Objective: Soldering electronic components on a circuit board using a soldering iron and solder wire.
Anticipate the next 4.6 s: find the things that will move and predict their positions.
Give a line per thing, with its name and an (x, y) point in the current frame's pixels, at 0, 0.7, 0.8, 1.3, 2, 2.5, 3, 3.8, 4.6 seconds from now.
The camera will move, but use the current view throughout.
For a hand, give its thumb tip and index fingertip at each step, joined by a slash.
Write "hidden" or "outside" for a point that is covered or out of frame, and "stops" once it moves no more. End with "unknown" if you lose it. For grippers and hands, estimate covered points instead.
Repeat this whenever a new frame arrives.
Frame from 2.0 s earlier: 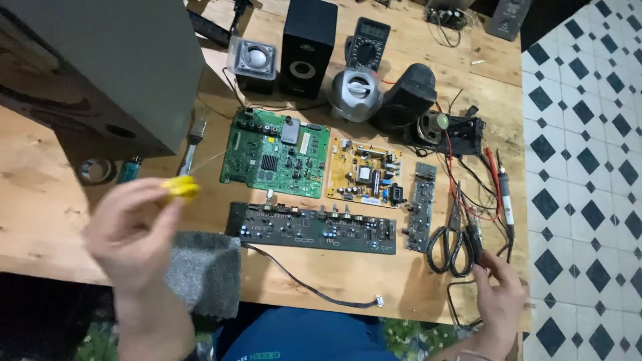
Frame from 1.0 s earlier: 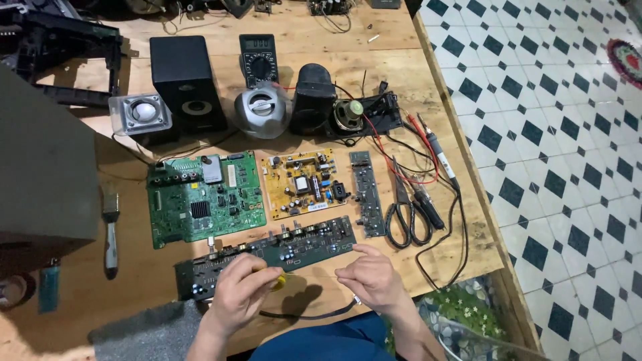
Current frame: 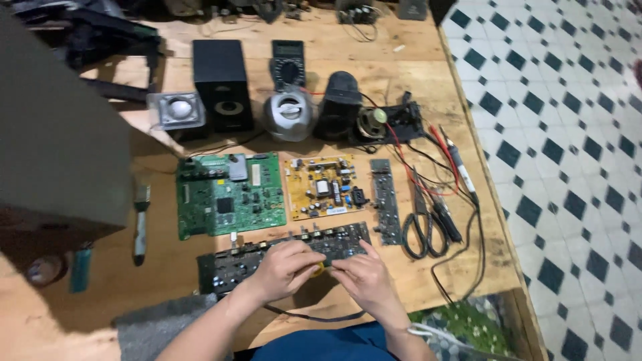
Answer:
yellow solder wire spool: (319, 269) (316, 273) (313, 270) (314, 267) (315, 270) (310, 274) (317, 308) (320, 313) hidden
white and grey soldering iron: (459, 165) (459, 165) (459, 165) (461, 165) (463, 163) (459, 217) (359, 261) (355, 265) (386, 294)
left hand: (319, 264)/(323, 258) (316, 268)/(321, 265) (314, 264)/(319, 258) (314, 263)/(318, 255) (316, 263)/(319, 256) (315, 269)/(322, 263) (327, 308)/(331, 303) (331, 314)/(335, 305) (328, 287)/(329, 281)
right hand: (331, 272)/(332, 266) (423, 238)/(421, 231) (453, 226)/(451, 221) (469, 186)/(476, 184) (468, 179)/(473, 181) (475, 221)/(476, 212) (385, 248)/(377, 249) (360, 269)/(365, 242) (349, 281)/(350, 262)

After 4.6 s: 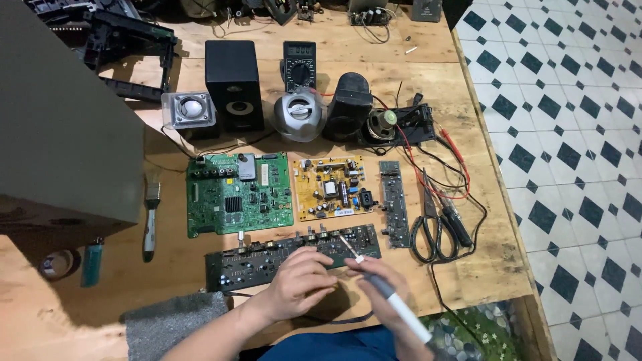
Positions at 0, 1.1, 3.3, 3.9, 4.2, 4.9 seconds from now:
yellow solder wire spool: hidden hidden (301, 278) (303, 273) (302, 251) (173, 219)
white and grey soldering iron: (393, 299) (374, 308) (607, 323) (505, 226) (468, 190) (389, 179)
left hand: (334, 289)/(336, 283) (335, 291)/(336, 287) (304, 271)/(310, 267) (306, 266)/(310, 260) (303, 249)/(301, 243) (176, 215)/(169, 208)
right hand: (356, 284)/(358, 264) (339, 284)/(342, 278) (623, 346)/(623, 310) outside (455, 177)/(445, 184) (344, 172)/(361, 165)

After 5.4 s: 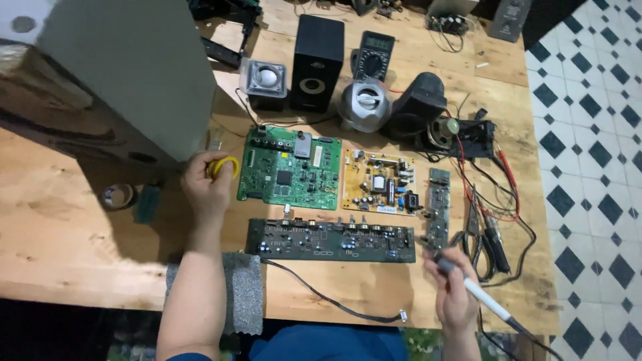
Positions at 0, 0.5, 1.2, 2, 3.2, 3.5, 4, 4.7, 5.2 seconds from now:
yellow solder wire spool: (227, 167) (232, 168) (237, 169) (228, 164) (233, 162) (233, 164) (233, 163) (244, 171) (244, 169)
white and grey soldering iron: (469, 285) (435, 261) (352, 139) (326, 142) (342, 153) (334, 149) (321, 146) (313, 148) (312, 147)
left hand: (227, 162)/(226, 158) (235, 163)/(231, 158) (240, 164)/(238, 157) (228, 159)/(225, 151) (234, 157)/(230, 149) (237, 159)/(233, 151) (238, 158)/(235, 150) (254, 165)/(250, 154) (252, 166)/(249, 156)
right hand: (451, 265)/(441, 256) (394, 267)/(402, 255) (330, 131)/(341, 129) (302, 135)/(313, 130) (313, 154)/(322, 146) (310, 144)/(317, 139) (297, 133)/(306, 132) (289, 138)/(294, 134) (289, 139)/(295, 135)

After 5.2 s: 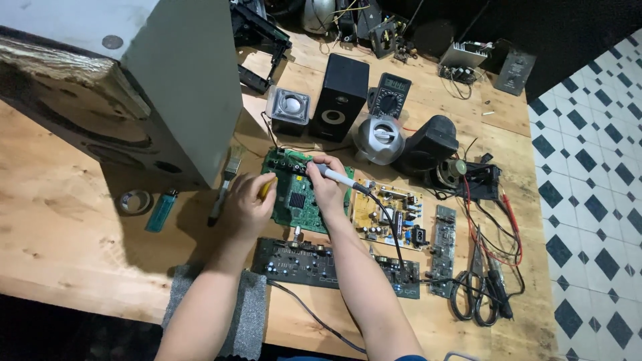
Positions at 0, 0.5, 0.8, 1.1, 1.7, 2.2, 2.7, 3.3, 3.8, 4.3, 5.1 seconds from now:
yellow solder wire spool: (267, 188) (273, 184) (276, 187) (263, 185) (254, 187) (253, 186) (254, 186) (252, 185) (249, 184) (246, 185) (237, 189)
white and grey soldering iron: (331, 173) (329, 175) (336, 176) (337, 176) (343, 177) (344, 176) (345, 176) (344, 177) (345, 177) (348, 176) (341, 174)
left hand: (274, 186)/(273, 176) (267, 177)/(268, 172) (276, 181)/(274, 172) (265, 180)/(264, 173) (257, 179)/(255, 175) (255, 178)/(252, 173) (256, 178)/(253, 173) (254, 177)/(251, 173) (249, 176)/(248, 172) (247, 177)/(246, 174) (244, 178)/(245, 175)
right hand: (310, 163)/(316, 161) (300, 167)/(304, 158) (307, 162)/(310, 163) (313, 159)/(315, 166) (317, 157)/(320, 165) (316, 158)/(319, 165) (317, 158)/(320, 165) (317, 158)/(319, 165) (318, 158)/(320, 165) (323, 156)/(324, 162) (318, 162)/(323, 158)

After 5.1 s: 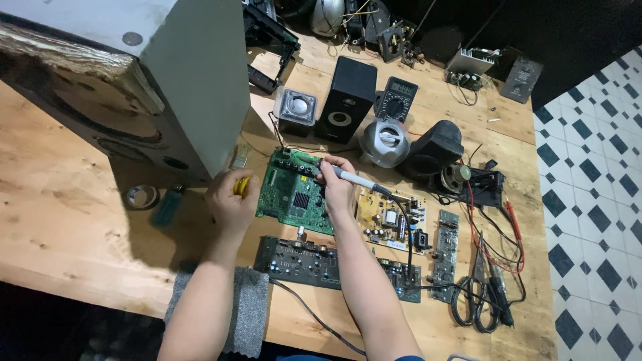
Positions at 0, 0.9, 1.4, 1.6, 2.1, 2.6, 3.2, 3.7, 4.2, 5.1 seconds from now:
yellow solder wire spool: (242, 187) (243, 183) (244, 185) (245, 185) (250, 191) (277, 196) (280, 198) (271, 183) (290, 193) (270, 190)
white and grey soldering iron: (345, 175) (337, 173) (337, 174) (337, 174) (347, 173) (341, 174) (339, 173) (338, 184) (331, 186) (339, 184)
left hand: (249, 176)/(251, 173) (252, 175)/(252, 172) (255, 176)/(254, 174) (255, 175)/(255, 173) (259, 178)/(262, 175) (284, 186)/(287, 184) (289, 186)/(290, 185) (274, 185)/(271, 178) (295, 190)/(295, 184) (267, 181)/(267, 174)
right hand: (323, 162)/(328, 159) (311, 164)/(316, 159) (311, 165)/(316, 159) (311, 165)/(315, 159) (324, 162)/(329, 158) (317, 162)/(322, 159) (314, 164)/(319, 159) (312, 165)/(308, 164) (303, 174)/(301, 172) (310, 168)/(311, 175)

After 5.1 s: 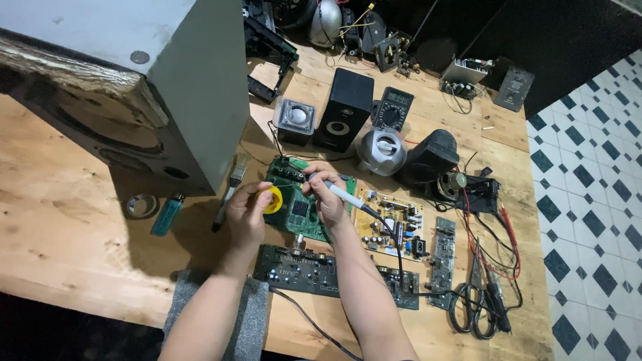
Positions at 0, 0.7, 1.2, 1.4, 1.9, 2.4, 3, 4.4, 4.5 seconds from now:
yellow solder wire spool: (271, 200) (261, 199) (258, 199) (258, 199) (259, 199) (253, 198) (270, 197) (296, 206) (296, 206)
white and grey soldering iron: (339, 193) (344, 189) (345, 188) (346, 187) (347, 187) (362, 188) (358, 190) (334, 197) (334, 197)
left hand: (268, 191)/(268, 184) (255, 190)/(258, 184) (253, 189)/(254, 185) (254, 190)/(256, 185) (255, 190)/(256, 185) (256, 189)/(255, 186) (270, 193)/(270, 186) (296, 196)/(293, 185) (296, 196)/(293, 186)
right hand: (311, 177)/(311, 184) (320, 173)/(320, 179) (321, 170)/(321, 177) (321, 170)/(321, 176) (322, 170)/(323, 177) (359, 169)/(341, 164) (333, 169)/(341, 167) (300, 188)/(302, 188) (300, 187)/(302, 187)

